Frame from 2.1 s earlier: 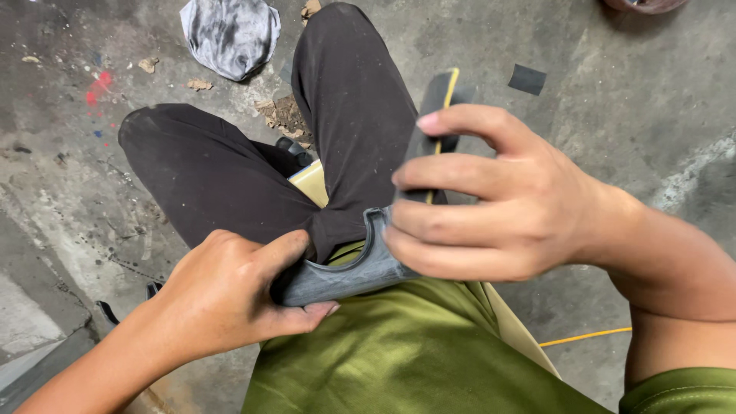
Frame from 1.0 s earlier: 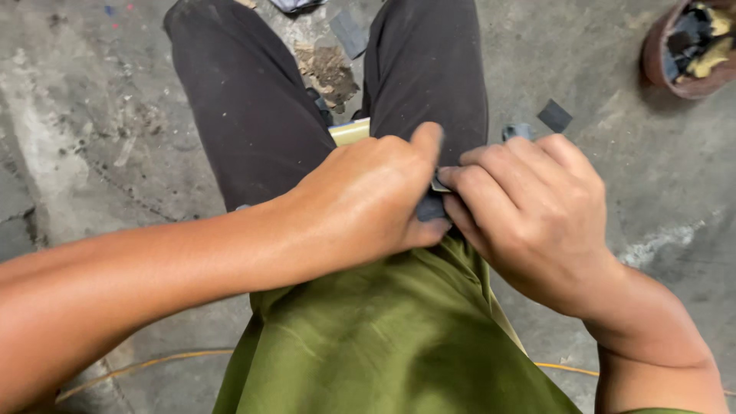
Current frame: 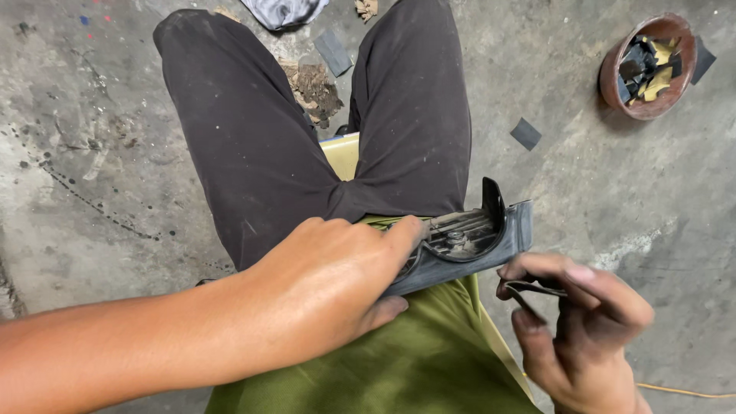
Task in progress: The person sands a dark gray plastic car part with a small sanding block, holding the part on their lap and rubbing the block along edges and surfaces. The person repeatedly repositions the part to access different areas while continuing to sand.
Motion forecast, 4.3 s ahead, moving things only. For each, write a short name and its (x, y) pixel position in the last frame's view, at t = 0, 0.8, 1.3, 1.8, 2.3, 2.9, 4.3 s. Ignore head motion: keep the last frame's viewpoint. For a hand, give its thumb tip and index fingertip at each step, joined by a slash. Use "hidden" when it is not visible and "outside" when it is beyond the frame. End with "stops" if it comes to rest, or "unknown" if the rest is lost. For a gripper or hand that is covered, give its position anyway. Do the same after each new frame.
dark gray plastic car part: (423, 269) (421, 222) (412, 210) (409, 210) (399, 211) (398, 216) (382, 216)
gray and yellow sanding block: (531, 296) (486, 277) (461, 240) (455, 232) (438, 226) (444, 222) (427, 232)
left hand: (399, 307)/(398, 245) (417, 271)/(389, 246) (411, 257)/(385, 234) (407, 251)/(380, 231) (403, 248)/(378, 227) (402, 251)/(378, 232) (387, 247)/(374, 211)
right hand: (525, 302)/(571, 280) (461, 294)/(461, 251) (446, 271)/(429, 216) (448, 267)/(426, 212) (436, 266)/(416, 207) (439, 273)/(422, 213) (434, 265)/(412, 209)

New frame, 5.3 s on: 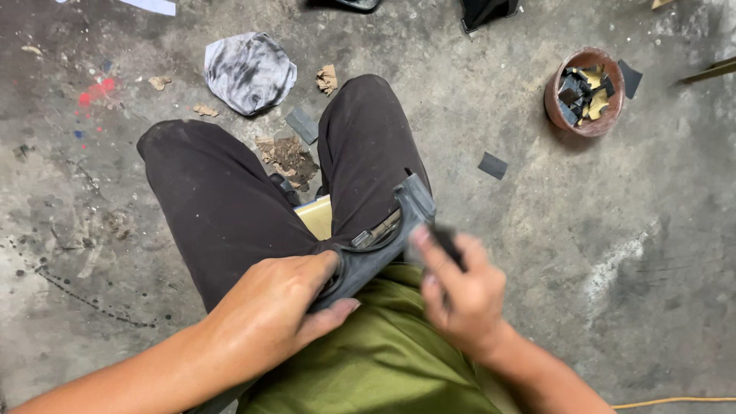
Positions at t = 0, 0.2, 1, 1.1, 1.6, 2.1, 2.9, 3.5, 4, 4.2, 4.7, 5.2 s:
dark gray plastic car part: (347, 274) (344, 272) (352, 304) (355, 304) (364, 298) (368, 293) (371, 285) (368, 284) (364, 277) (368, 288) (366, 275) (362, 279)
gray and yellow sanding block: (442, 245) (425, 251) (430, 260) (432, 275) (433, 240) (438, 241) (455, 209) (435, 217) (427, 219) (453, 196) (431, 210) (413, 241)
left hand: (353, 310)/(326, 286) (345, 309)/(316, 289) (353, 337)/(326, 317) (355, 336)/(328, 318) (369, 329)/(341, 310) (370, 321)/(342, 300) (371, 322)/(343, 301) (367, 316)/(339, 296) (364, 313)/(340, 283) (368, 318)/(341, 293) (364, 313)/(337, 286) (369, 310)/(340, 286)
right hand: (423, 283)/(405, 246) (433, 248)/(422, 212) (428, 296)/(419, 250) (433, 291)/(423, 244) (424, 277)/(416, 222) (425, 267)/(413, 225) (449, 243)/(426, 221) (429, 234)/(431, 219) (418, 223)/(431, 206) (438, 220)/(431, 201) (427, 237)/(414, 226) (415, 271)/(395, 254)

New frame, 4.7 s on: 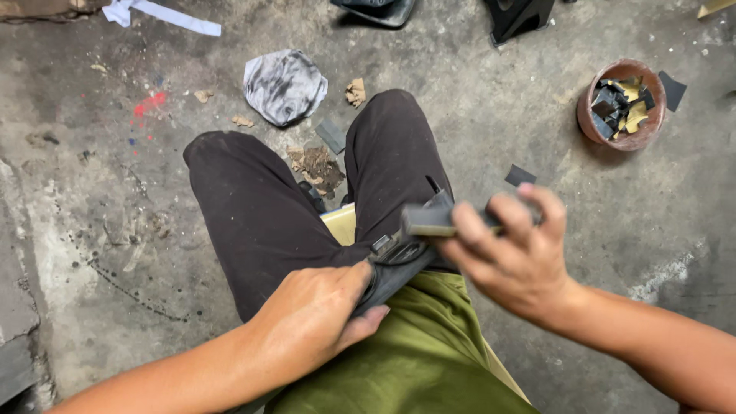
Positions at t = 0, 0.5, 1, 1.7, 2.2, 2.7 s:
dark gray plastic car part: (385, 279) (381, 283) (384, 279) (385, 284) (390, 278) (319, 283)
gray and yellow sanding block: (451, 220) (432, 248) (439, 251) (429, 254) (459, 254) (470, 255)
left hand: (383, 315)/(358, 288) (387, 313)/(361, 288) (386, 308)/(360, 284) (387, 313)/(363, 287) (387, 311)/(366, 285) (359, 263)/(340, 236)
right hand: (446, 246)/(433, 234) (434, 278)/(415, 260) (435, 277)/(433, 267) (437, 282)/(432, 271) (458, 278)/(448, 270) (463, 262)/(484, 232)

